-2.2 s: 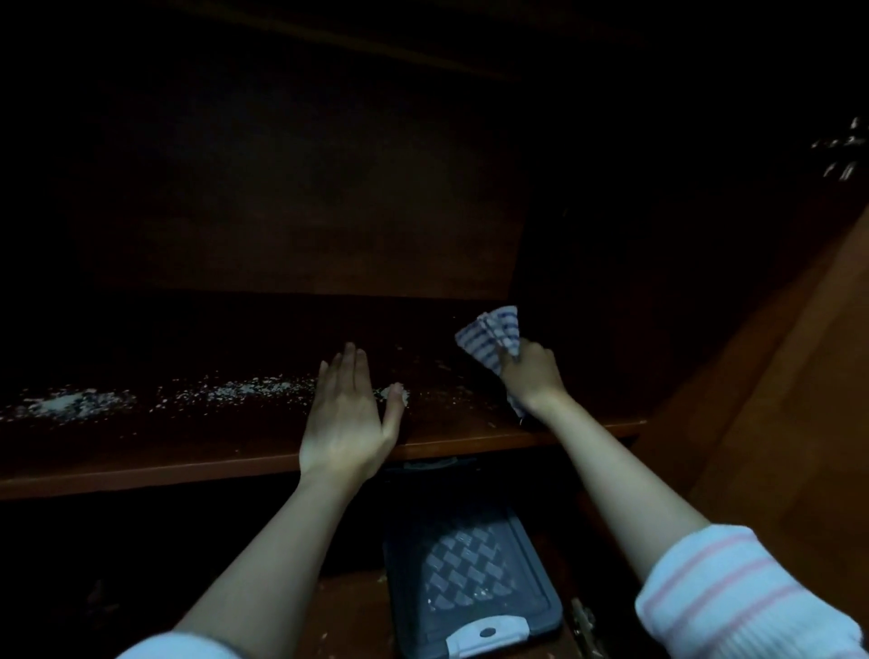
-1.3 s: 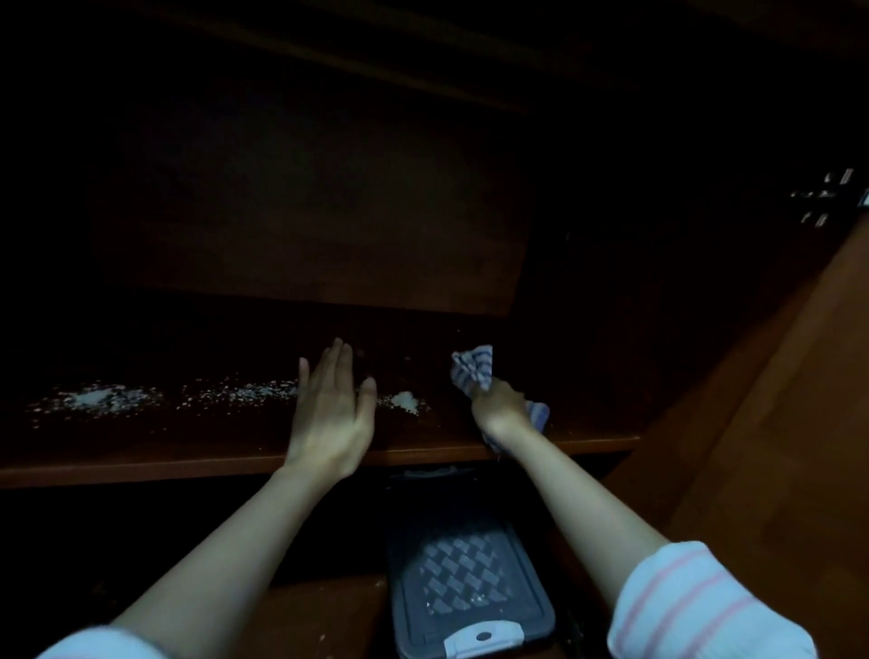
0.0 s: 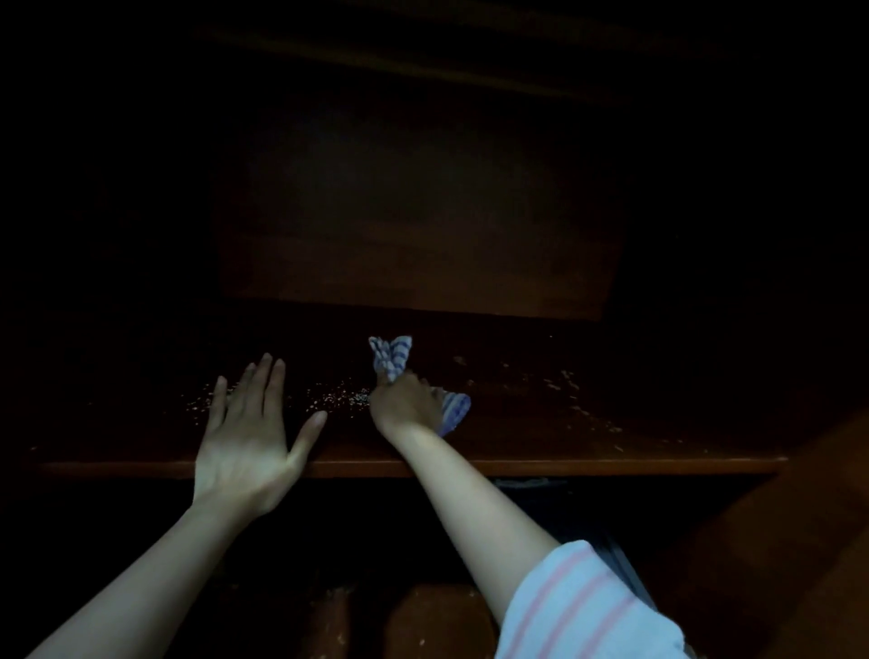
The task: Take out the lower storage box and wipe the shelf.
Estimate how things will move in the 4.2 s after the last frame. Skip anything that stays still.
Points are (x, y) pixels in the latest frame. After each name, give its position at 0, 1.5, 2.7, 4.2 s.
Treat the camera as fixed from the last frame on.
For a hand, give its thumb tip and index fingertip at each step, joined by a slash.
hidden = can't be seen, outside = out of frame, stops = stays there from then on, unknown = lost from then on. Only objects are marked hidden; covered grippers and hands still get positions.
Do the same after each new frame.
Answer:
blue and white checked cloth: (394, 361) (442, 324) (392, 366) (183, 352)
left hand: (323, 409)/(272, 353) (318, 412)/(284, 359) (316, 410)/(283, 363) (111, 487)/(59, 420)
right hand: (387, 370)/(396, 379) (435, 339)/(436, 334) (399, 356)/(389, 390) (203, 353)/(184, 353)

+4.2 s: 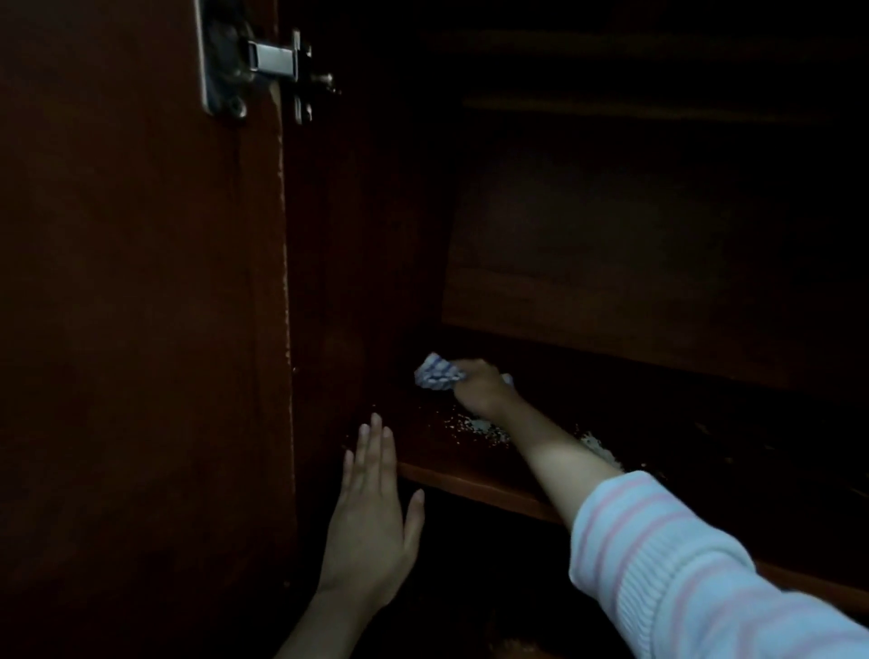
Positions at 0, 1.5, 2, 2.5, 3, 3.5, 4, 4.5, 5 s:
blue and white checked cloth: (439, 372) (499, 375) (502, 388) (504, 402) (507, 417) (377, 440) (550, 446) (568, 355) (550, 408)
right hand: (456, 376)/(436, 373) (517, 357)/(492, 351) unknown

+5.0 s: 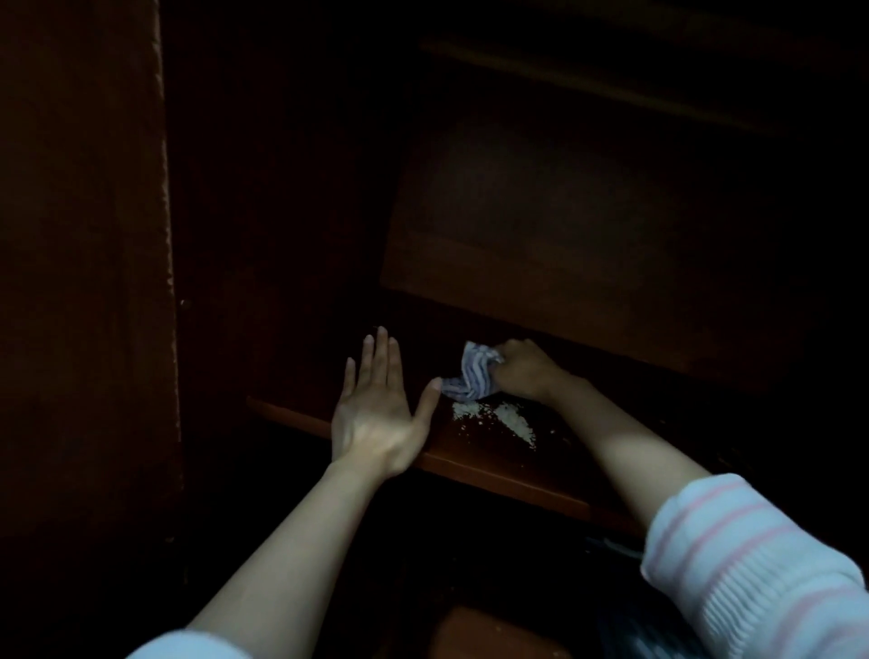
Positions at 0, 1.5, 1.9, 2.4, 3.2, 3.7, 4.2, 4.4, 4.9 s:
blue and white checked cloth: (474, 374) (602, 371) (567, 386) (512, 364) (557, 361) (514, 380) (610, 356) (571, 378) (566, 350)
left hand: (435, 373)/(387, 328) (435, 375)/(384, 333) (435, 374)/(385, 334) (434, 373)/(384, 335) (433, 376)/(383, 339) stops
right hand: (493, 361)/(493, 385) (611, 376)/(598, 395) (573, 402)/(565, 411) (527, 357)/(514, 382) (576, 365)/(554, 351) (518, 410)/(526, 393) (618, 362)/(622, 337) (578, 404)/(579, 382) (586, 347)/(581, 326)

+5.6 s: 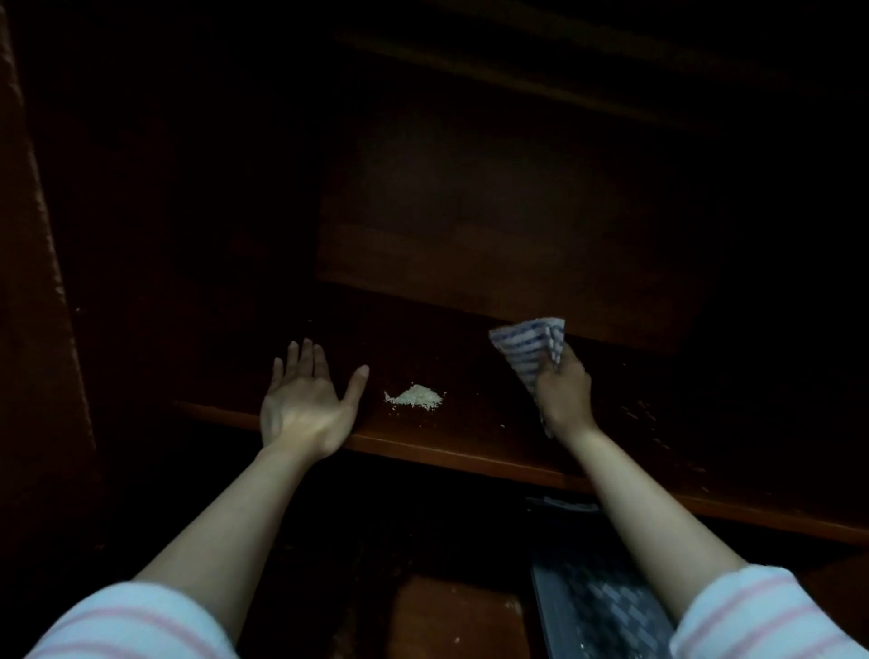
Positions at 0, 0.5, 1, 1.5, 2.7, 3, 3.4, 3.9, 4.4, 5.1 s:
blue and white checked cloth: (531, 351) (507, 340) (551, 422) outside (640, 610) (664, 496) (617, 410) (502, 388) (425, 371) (392, 395)
small pink dustpan: hidden hidden outside outside outside (435, 626) (397, 549) (399, 514) (392, 502) (393, 502)
pile of white grains: (415, 397) (415, 397) (415, 397) (415, 397) (415, 397) (415, 397) (415, 397) (415, 397) (414, 397) (398, 427)
left hand: (361, 364)/(314, 339) (361, 367)/(312, 343) (354, 526)/(309, 465) outside outside outside (395, 589)/(411, 618) (397, 548)/(406, 571) (393, 526)/(400, 549) (395, 525)/(402, 546)
right hand: (542, 354)/(527, 345) (520, 340)/(504, 326) (582, 416)/(555, 404) outside (683, 573)/(635, 573) (694, 464)/(656, 464) (629, 394)/(602, 407) (500, 381)/(491, 400) (420, 366)/(416, 385) (391, 376)/(393, 401)

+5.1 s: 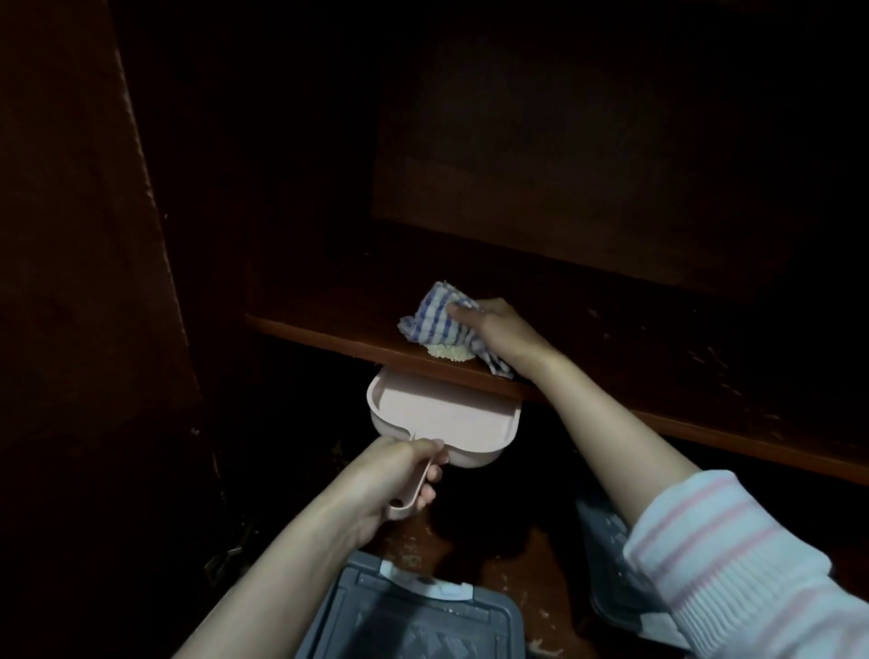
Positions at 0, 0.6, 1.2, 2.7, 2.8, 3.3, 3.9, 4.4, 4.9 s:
blue and white checked cloth: (444, 322) (453, 339) (453, 350) (555, 292) (595, 279) (567, 315) (504, 317) (747, 367) (463, 320)
small pink dustpan: (443, 419) (447, 423) (451, 428) (454, 430) (455, 431) (455, 432) (454, 426) (513, 457) (451, 442)
pile of white grains: (449, 352) (441, 427) (446, 436) (448, 436) (450, 437) (451, 439) (448, 433) (506, 465) (447, 454)
left hand: (444, 439)/(450, 456) (449, 444)/(453, 464) (455, 455)/(459, 473) (457, 457)/(462, 476) (457, 457)/(463, 475) (458, 456)/(463, 477) (453, 452)/(459, 474) (506, 487)/(506, 511) (451, 480)/(455, 501)
right hand: (444, 303)/(445, 327) (459, 313)/(450, 338) (464, 334)/(472, 366) (571, 277)/(556, 278) (613, 261)/(593, 260) (572, 317)/(568, 331) (523, 295)/(502, 309) (755, 375)/(742, 377) (467, 311)/(462, 339)

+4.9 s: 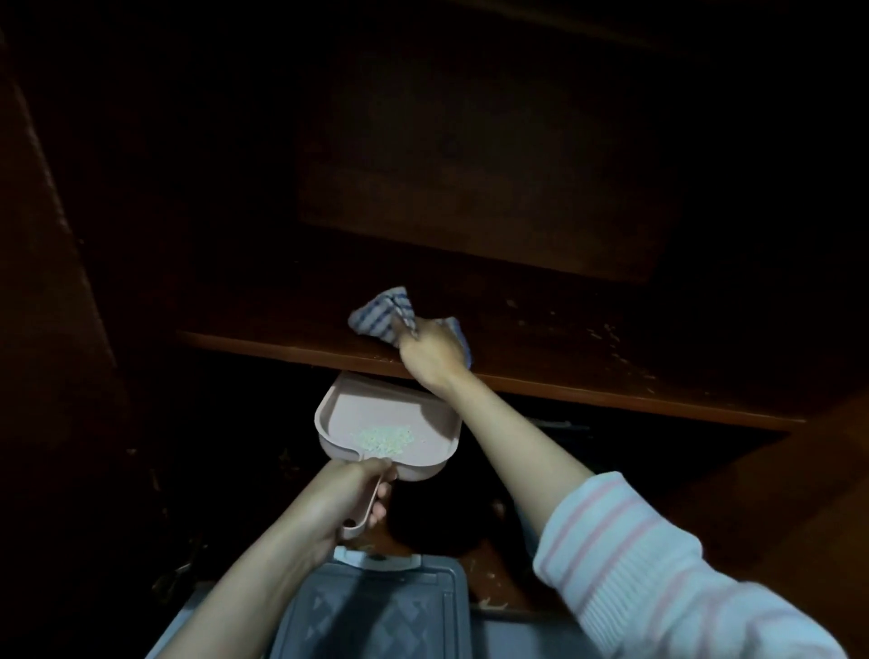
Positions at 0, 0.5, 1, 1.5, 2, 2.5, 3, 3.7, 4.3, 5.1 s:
blue and white checked cloth: (391, 319) (382, 345) (423, 301) (314, 331) (440, 380) (711, 565) outside outside outside outside
small pink dustpan: (388, 429) (374, 422) (334, 421) (315, 430) (413, 476) (574, 629) (545, 603) (566, 603) outside hidden
pile of white grains: (384, 440) (370, 432) (329, 435) (311, 443) (409, 491) (568, 645) (542, 615) (563, 617) outside hidden
left hand: (391, 463)/(394, 480) (379, 452)/(384, 472) (342, 452)/(344, 470) (322, 462)/(324, 479) (415, 515)/(422, 543) outside (541, 638)/outside (556, 646)/outside outside unknown
right hand: (393, 311)/(393, 336) (400, 316)/(388, 353) (421, 302)/(424, 308) (338, 306)/(352, 347) (454, 351)/(431, 375) (738, 531)/(695, 530) outside outside outside unknown

